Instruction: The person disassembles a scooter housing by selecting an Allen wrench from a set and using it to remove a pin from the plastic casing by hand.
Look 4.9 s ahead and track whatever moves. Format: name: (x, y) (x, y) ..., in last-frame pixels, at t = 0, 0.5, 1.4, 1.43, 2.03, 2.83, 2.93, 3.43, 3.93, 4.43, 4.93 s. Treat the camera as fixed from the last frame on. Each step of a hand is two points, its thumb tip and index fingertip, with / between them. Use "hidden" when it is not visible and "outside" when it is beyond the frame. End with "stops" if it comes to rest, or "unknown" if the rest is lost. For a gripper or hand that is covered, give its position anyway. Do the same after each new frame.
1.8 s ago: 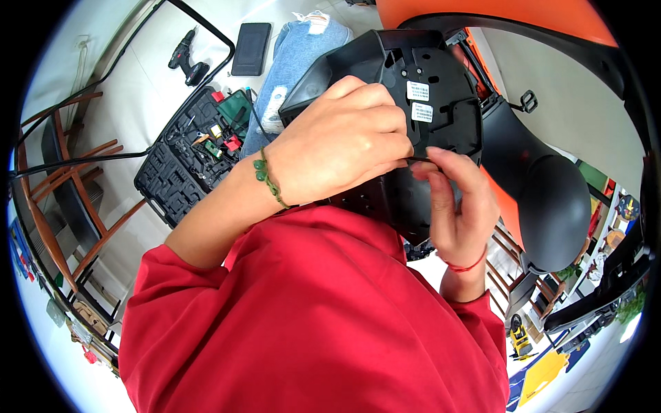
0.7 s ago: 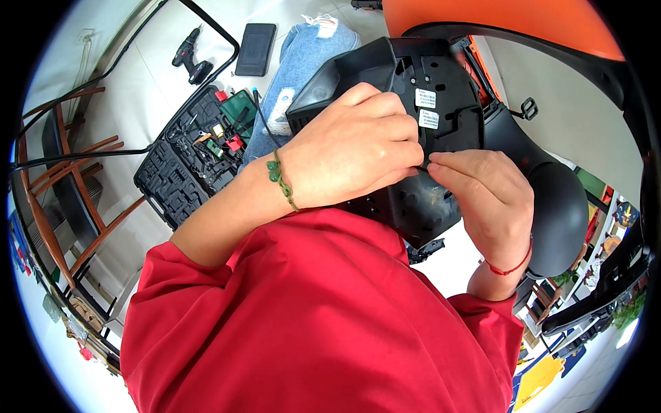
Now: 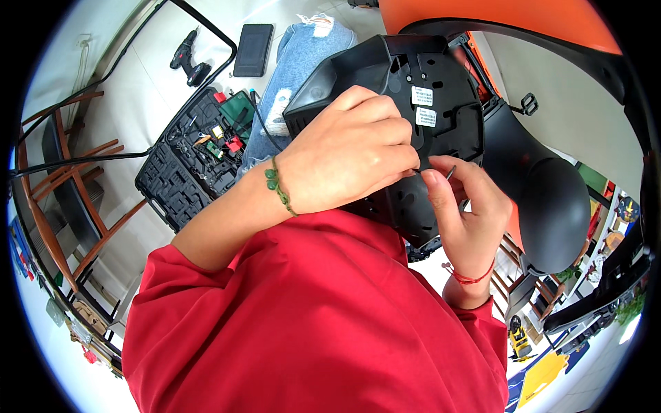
black L-shaped Allen wrench: (438, 174) (429, 183) (435, 172) (434, 172) (428, 176) (417, 177) (424, 176) (426, 173) (432, 180) (427, 173) (415, 170)
right hand: (423, 177)/(435, 165) (415, 198)/(427, 175) (441, 173)/(447, 148) (440, 175)/(449, 152) (432, 194)/(418, 185) (439, 188)/(428, 188) (440, 178)/(427, 181) (427, 179)/(438, 166) (418, 195)/(437, 168) (441, 181)/(438, 165) (442, 185)/(434, 168)

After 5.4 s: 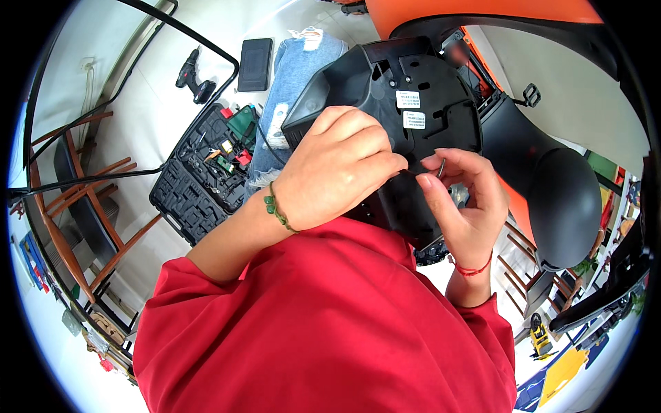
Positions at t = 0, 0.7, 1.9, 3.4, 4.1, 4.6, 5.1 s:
black L-shaped Allen wrench: (426, 173) (410, 170) (426, 171) (424, 167) (428, 179) (418, 188) (418, 189)
left hand: (388, 177)/(399, 165) (386, 176)/(396, 161) (385, 178)/(389, 165) (390, 176)/(401, 161) (391, 180)/(404, 167) (294, 136)/(305, 133) (312, 139)/(329, 145)
right hand: (418, 184)/(439, 155) (415, 193)/(423, 172) (428, 177)/(438, 156) (427, 177)/(435, 160) (441, 190)/(447, 179) (419, 193)/(438, 187) (422, 195)/(438, 191)

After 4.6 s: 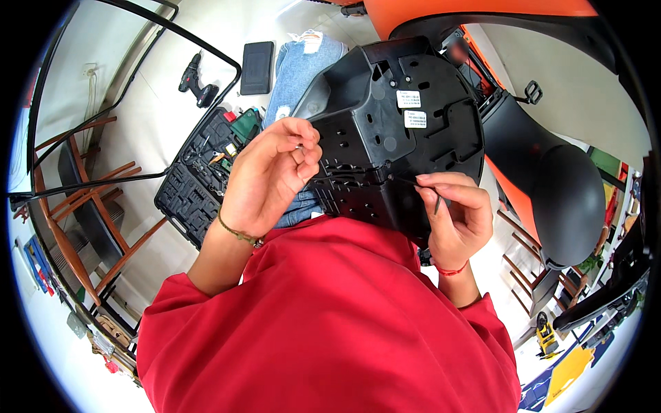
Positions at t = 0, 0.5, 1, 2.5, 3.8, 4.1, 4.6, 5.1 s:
left hand: (295, 138)/(306, 135) (313, 141)/(329, 147) (347, 144)/(355, 162) (419, 207)/(402, 209) (423, 208)/(412, 199) (429, 199)/(425, 187) (433, 197)/(443, 189) (437, 189)/(445, 175)
right hand: (420, 193)/(439, 186) (423, 194)/(438, 190) (417, 195)/(435, 192) (405, 196)/(415, 185) (396, 196)/(405, 184) (402, 191)/(409, 183) stops

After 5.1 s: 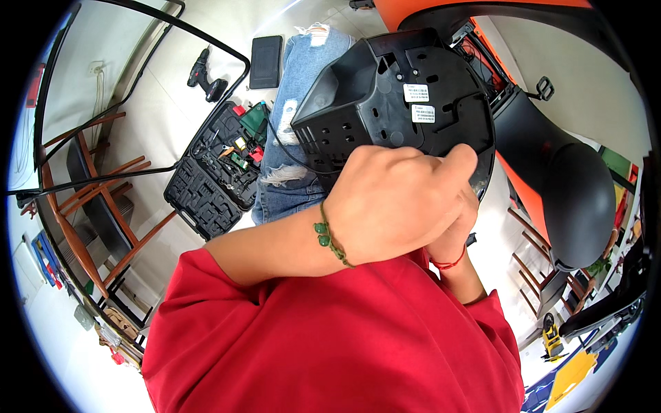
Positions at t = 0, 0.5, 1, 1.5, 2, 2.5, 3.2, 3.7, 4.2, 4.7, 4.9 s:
black L-shaped Allen wrench: hidden hidden hidden (432, 202) (422, 193) (430, 190) (443, 186) (442, 186) (441, 187) (440, 187) (435, 183)
left hand: (445, 185)/(454, 171) (418, 203)/(433, 184) (431, 199)/(417, 202) (425, 217)/(445, 195) (421, 218)/(431, 201) (451, 189)/(467, 171) (438, 198)/(453, 180) (442, 216)/(455, 211) (430, 207)/(446, 192) (413, 190)/(424, 178) (407, 187)/(416, 175)
right hand: (411, 187)/(422, 178) (409, 191)/(414, 179) (409, 189)/(414, 175) (411, 187)/(412, 178) (400, 188)/(409, 182) (408, 193)/(414, 187) (404, 189)/(405, 172) (412, 192)/(409, 174) (416, 188)/(421, 175) (430, 211)/(458, 197) (414, 197)/(443, 184)

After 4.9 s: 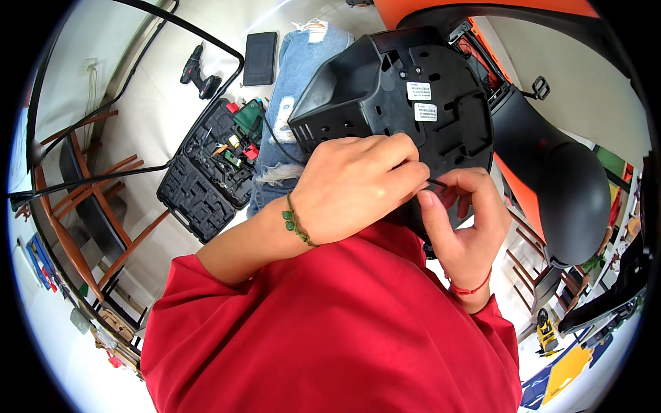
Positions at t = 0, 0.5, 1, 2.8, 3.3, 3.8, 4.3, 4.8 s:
black L-shaped Allen wrench: (437, 183) (438, 179) (436, 176) (425, 177) (435, 191) (446, 183) (428, 180) (421, 181)
left hand: (408, 187)/(418, 175) (406, 186)/(415, 172) (399, 181)/(408, 170) (397, 180)/(409, 171) (395, 181)/(404, 174) stops
right hand: (416, 198)/(446, 184) (428, 196)/(444, 176) (447, 179)/(433, 167) (440, 202)/(433, 190) (447, 197)/(434, 171) (438, 194)/(449, 163) (441, 193)/(439, 180) (441, 201)/(435, 192)

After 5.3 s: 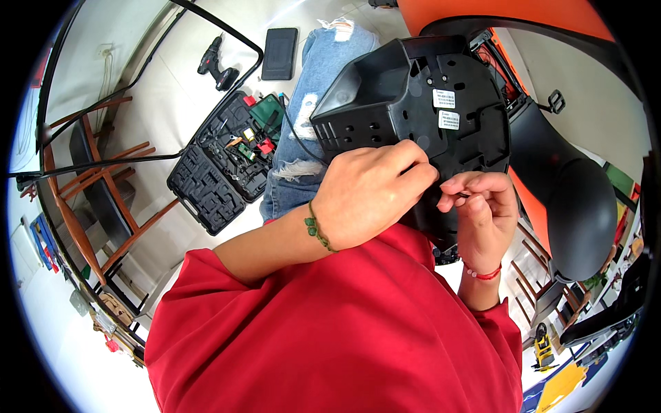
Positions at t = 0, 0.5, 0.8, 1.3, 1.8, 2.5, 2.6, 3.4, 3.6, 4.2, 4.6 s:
black L-shaped Allen wrench: (460, 193) (469, 188) (447, 199) (454, 181) (462, 190) (458, 194) (462, 197) (466, 183) (469, 181) (488, 141) (488, 89)
small metal pin: hidden hidden hidden hidden hidden hidden hidden hidden hidden (372, 127) (342, 124)
left hand: (414, 185)/(424, 176) (417, 188)/(425, 177) (414, 188)/(426, 177) (413, 188)/(424, 176) (416, 188)/(428, 175) (417, 185)/(429, 171) (419, 185)/(429, 170) (414, 191)/(426, 175) (416, 188)/(431, 171) (367, 114)/(385, 113) (338, 100)/(346, 103)
right hand: (468, 201)/(469, 176) (470, 192)/(473, 174) (459, 204)/(459, 190) (481, 191)/(469, 166) (463, 196)/(467, 167) (435, 212)/(451, 186) (446, 197)/(456, 178) (453, 198)/(470, 165) (464, 194)/(469, 157) (526, 147)/(516, 130) (503, 93)/(497, 76)

